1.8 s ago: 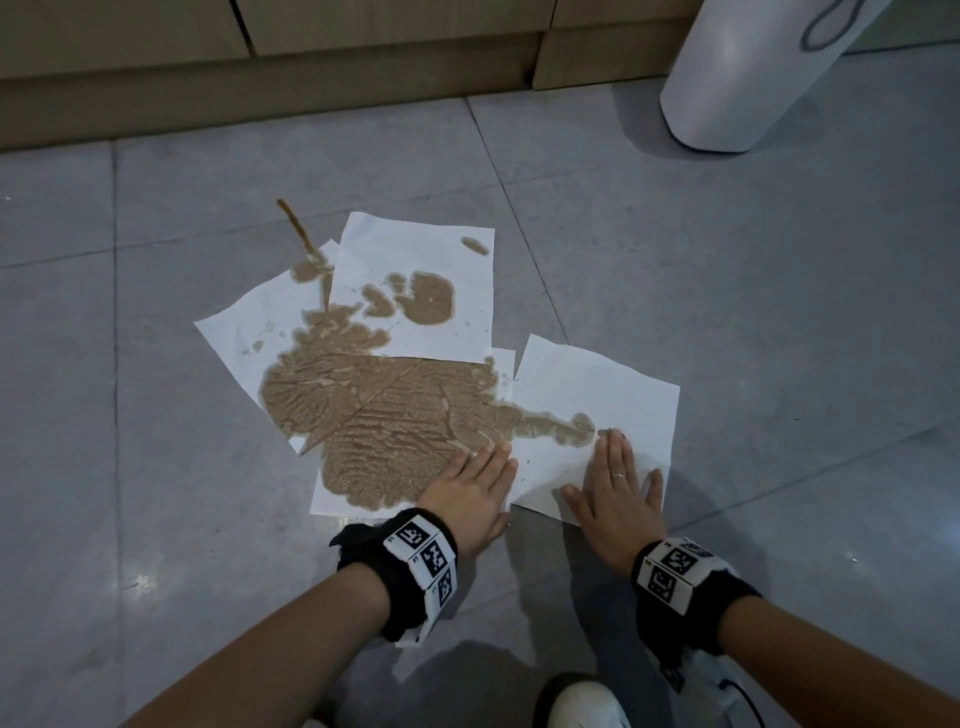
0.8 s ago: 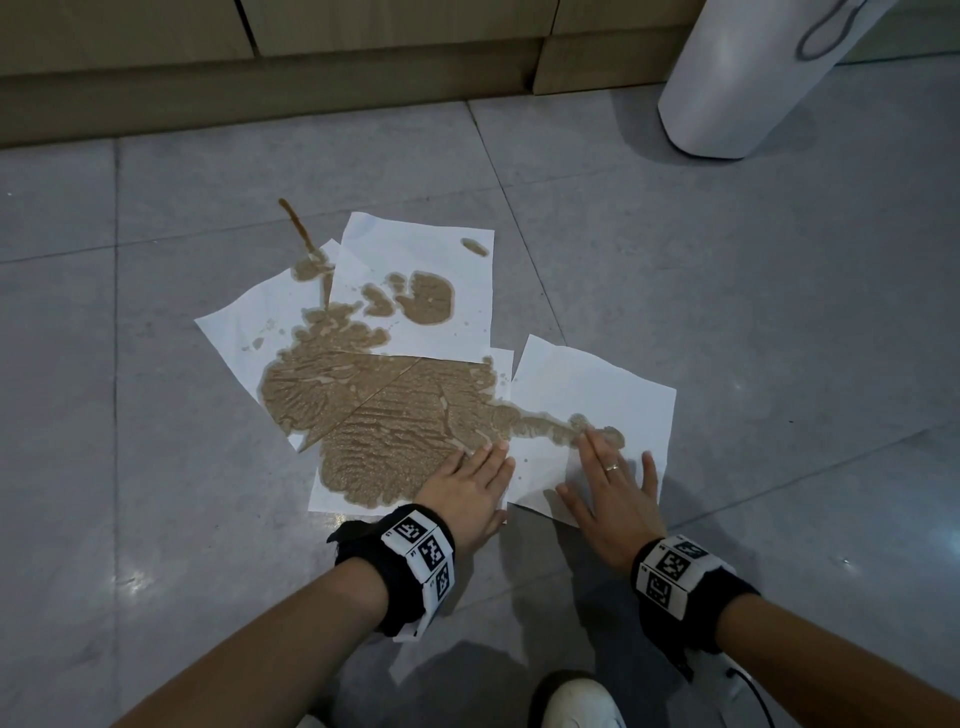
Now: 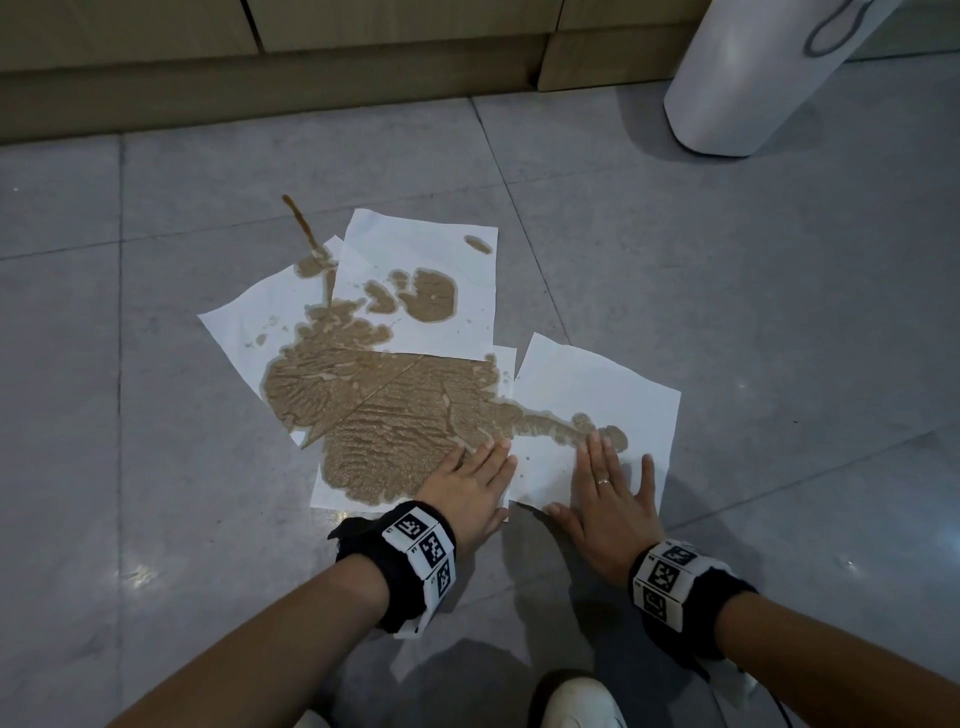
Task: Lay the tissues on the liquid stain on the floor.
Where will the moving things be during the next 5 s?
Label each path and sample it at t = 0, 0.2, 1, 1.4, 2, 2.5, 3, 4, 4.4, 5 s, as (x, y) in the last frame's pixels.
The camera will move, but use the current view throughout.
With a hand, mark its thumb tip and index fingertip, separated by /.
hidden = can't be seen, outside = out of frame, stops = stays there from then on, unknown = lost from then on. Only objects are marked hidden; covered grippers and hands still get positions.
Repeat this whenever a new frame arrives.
left hand: (508, 503)/(513, 448) (508, 503)/(514, 446) (507, 495)/(513, 447) (501, 500)/(515, 446) (501, 496)/(515, 446) (405, 349)/(414, 307) (417, 387)/(418, 325) (354, 348)/(367, 298) (357, 339)/(372, 301) (340, 339)/(352, 297)
right hand: (546, 485)/(582, 454) (547, 456)/(571, 411) (482, 432)/(502, 385) (467, 419)/(481, 375) (433, 362)/(442, 318) (419, 381)/(427, 335) (411, 336)/(421, 320) (373, 354)/(390, 313) (355, 373)/(385, 339) (346, 382)/(363, 335)

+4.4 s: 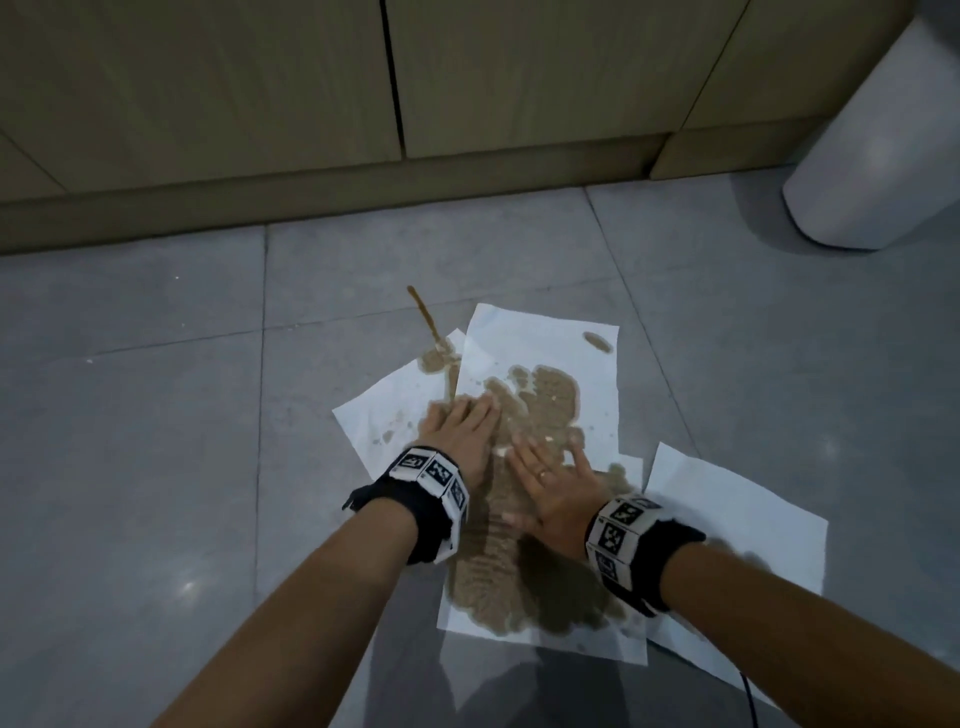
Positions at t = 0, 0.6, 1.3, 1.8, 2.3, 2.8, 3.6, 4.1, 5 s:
left hand: (482, 442)/(494, 400) (468, 444)/(479, 398) (493, 404)/(495, 374) (446, 367)/(446, 329) (434, 406)/(429, 364) (433, 386)/(430, 371) (435, 388)/(432, 364) (403, 410)/(409, 380) (380, 444)/(376, 428)
right hand: (501, 498)/(506, 440) (483, 500)/(489, 438) (502, 420)/(521, 385) (477, 400)/(484, 363) (446, 410)/(460, 364) (439, 435)/(450, 384) (453, 376)/(454, 341) (460, 360)/(455, 344) (408, 470)/(402, 440)

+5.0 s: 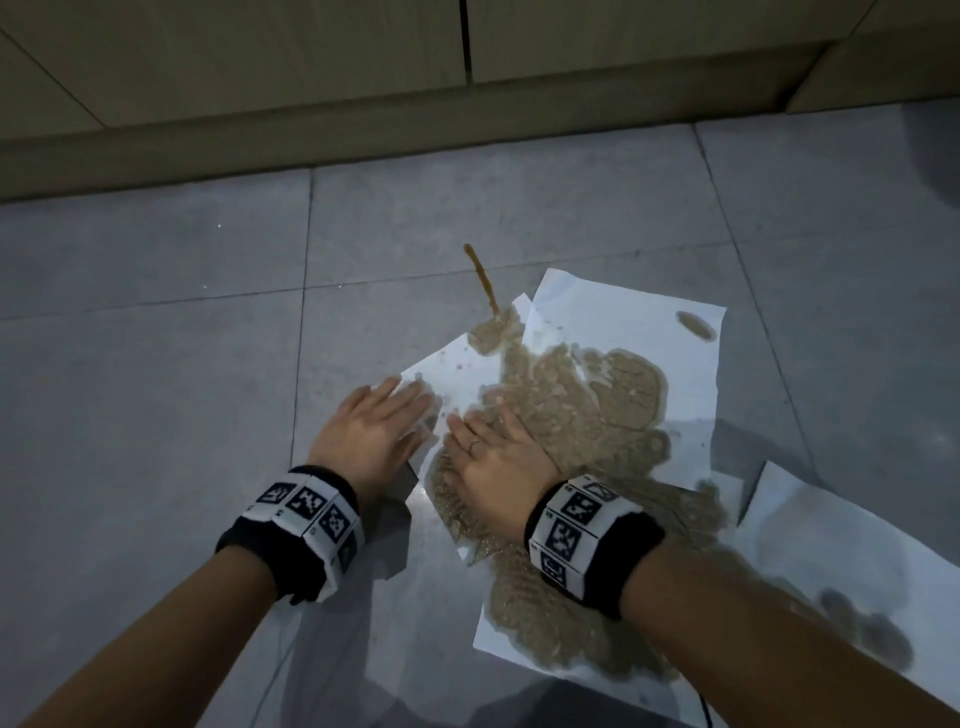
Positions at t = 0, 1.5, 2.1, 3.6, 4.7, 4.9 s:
left hand: (421, 432)/(419, 410) (421, 444)/(402, 384) (535, 593)/(515, 493) (612, 528)/(603, 463) stops
right hand: (451, 466)/(447, 428) (450, 610)/(449, 518) (638, 668)/(646, 584) (627, 518)/(648, 448) (642, 539)/(682, 474) (666, 500)/(708, 452)

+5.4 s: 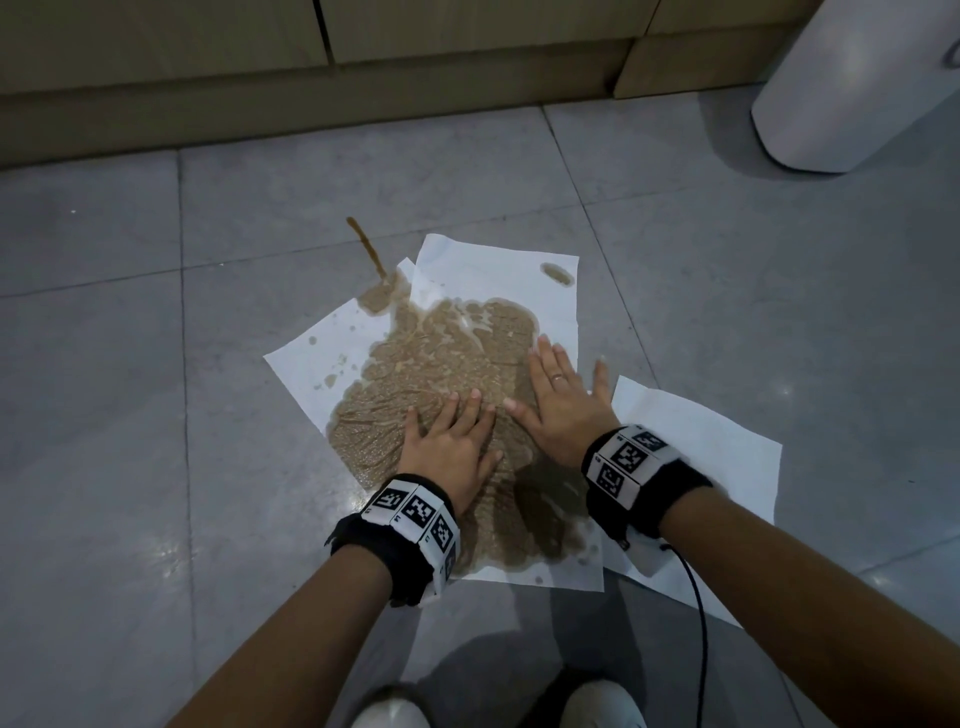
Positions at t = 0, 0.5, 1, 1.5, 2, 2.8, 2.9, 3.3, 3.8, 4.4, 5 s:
left hand: (501, 444)/(491, 398) (500, 443)/(492, 397) (506, 406)/(493, 404) (513, 310)/(521, 278) (503, 307)/(514, 275) (476, 308)/(484, 273) (478, 309)/(484, 274) (473, 305)/(469, 259) (461, 306)/(459, 264) (468, 288)/(426, 241) (466, 284)/(426, 241)
right hand: (505, 402)/(529, 351) (508, 382)/(534, 332) (504, 334)/(533, 295) (518, 322)/(528, 290) (516, 316)/(523, 281) (485, 329)/(496, 283) (486, 316)/(498, 274) (481, 302)/(480, 257) (484, 289)/(525, 219) (482, 286)/(525, 217) (477, 313)/(481, 281)

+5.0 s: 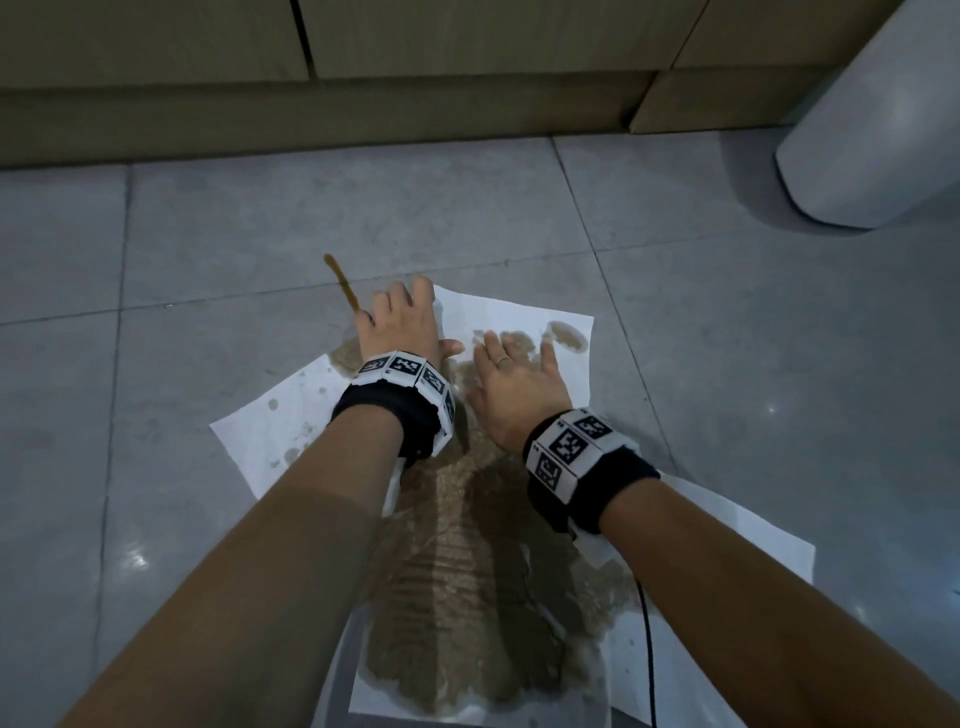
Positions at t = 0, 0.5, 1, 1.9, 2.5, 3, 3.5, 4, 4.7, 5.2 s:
left hand: (459, 340)/(415, 287) (454, 365)/(449, 330) (417, 351)/(417, 313) (335, 407)/(335, 365) (320, 427)/(333, 368) (291, 428)/(333, 364) (276, 445)/(300, 373) (360, 471)/(343, 397) outside outside
right hand: (470, 378)/(477, 336) (468, 366)/(480, 330) (479, 345)/(472, 333) (420, 361)/(376, 315) (402, 356)/(387, 324) (395, 373)/(392, 325) (515, 447)/(517, 395) (526, 581)/(543, 467) (560, 670)/(572, 500) (563, 641)/(593, 480)

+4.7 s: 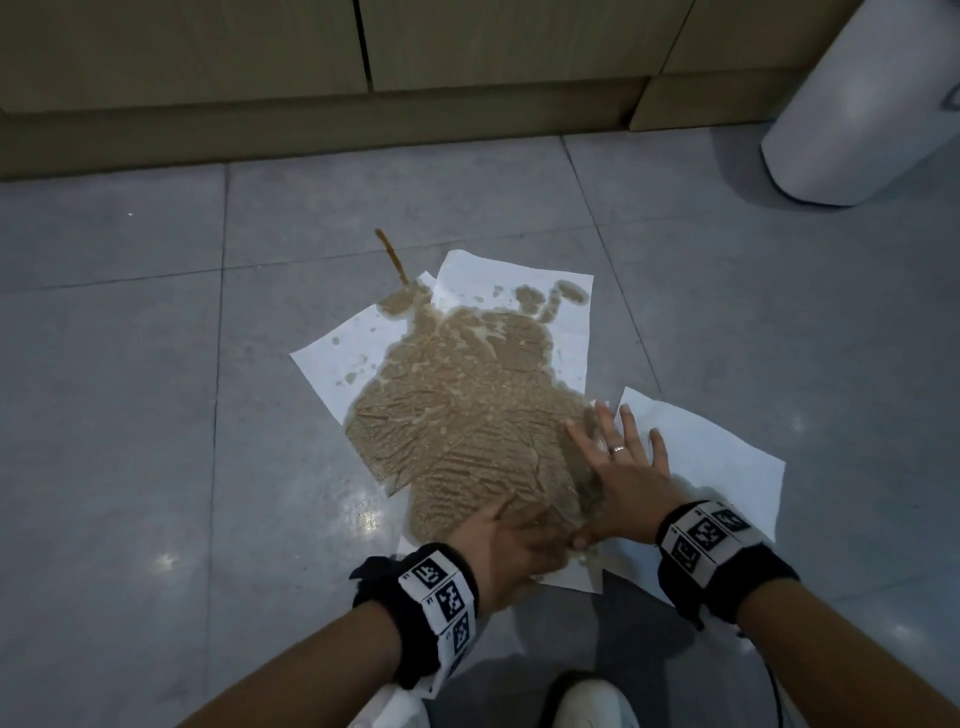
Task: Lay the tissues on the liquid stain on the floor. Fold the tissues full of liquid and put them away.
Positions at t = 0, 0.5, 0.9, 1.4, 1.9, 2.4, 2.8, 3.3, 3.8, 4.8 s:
heavily soaked paper tissue: (502, 474) (502, 474) (502, 474) (499, 476) (504, 443) (512, 395) (494, 361) (479, 355) (485, 347) (496, 359)
left hand: (495, 625)/(518, 589) (507, 628)/(528, 596) (461, 651)/(483, 557) (452, 535)/(438, 521) (445, 434)/(441, 433) (450, 354)/(446, 354) (439, 312)/(435, 314) (443, 324)/(441, 325) (466, 356)/(475, 338) (613, 566)/(642, 543)
right hand: (563, 544)/(573, 416) (566, 523)/(590, 399) (588, 637)/(536, 521) (558, 569)/(547, 568) (577, 445)/(565, 441) (580, 355)/(577, 348) (565, 313)/(557, 302) (507, 332)/(500, 314) (497, 385)/(486, 334) (715, 480)/(758, 465)

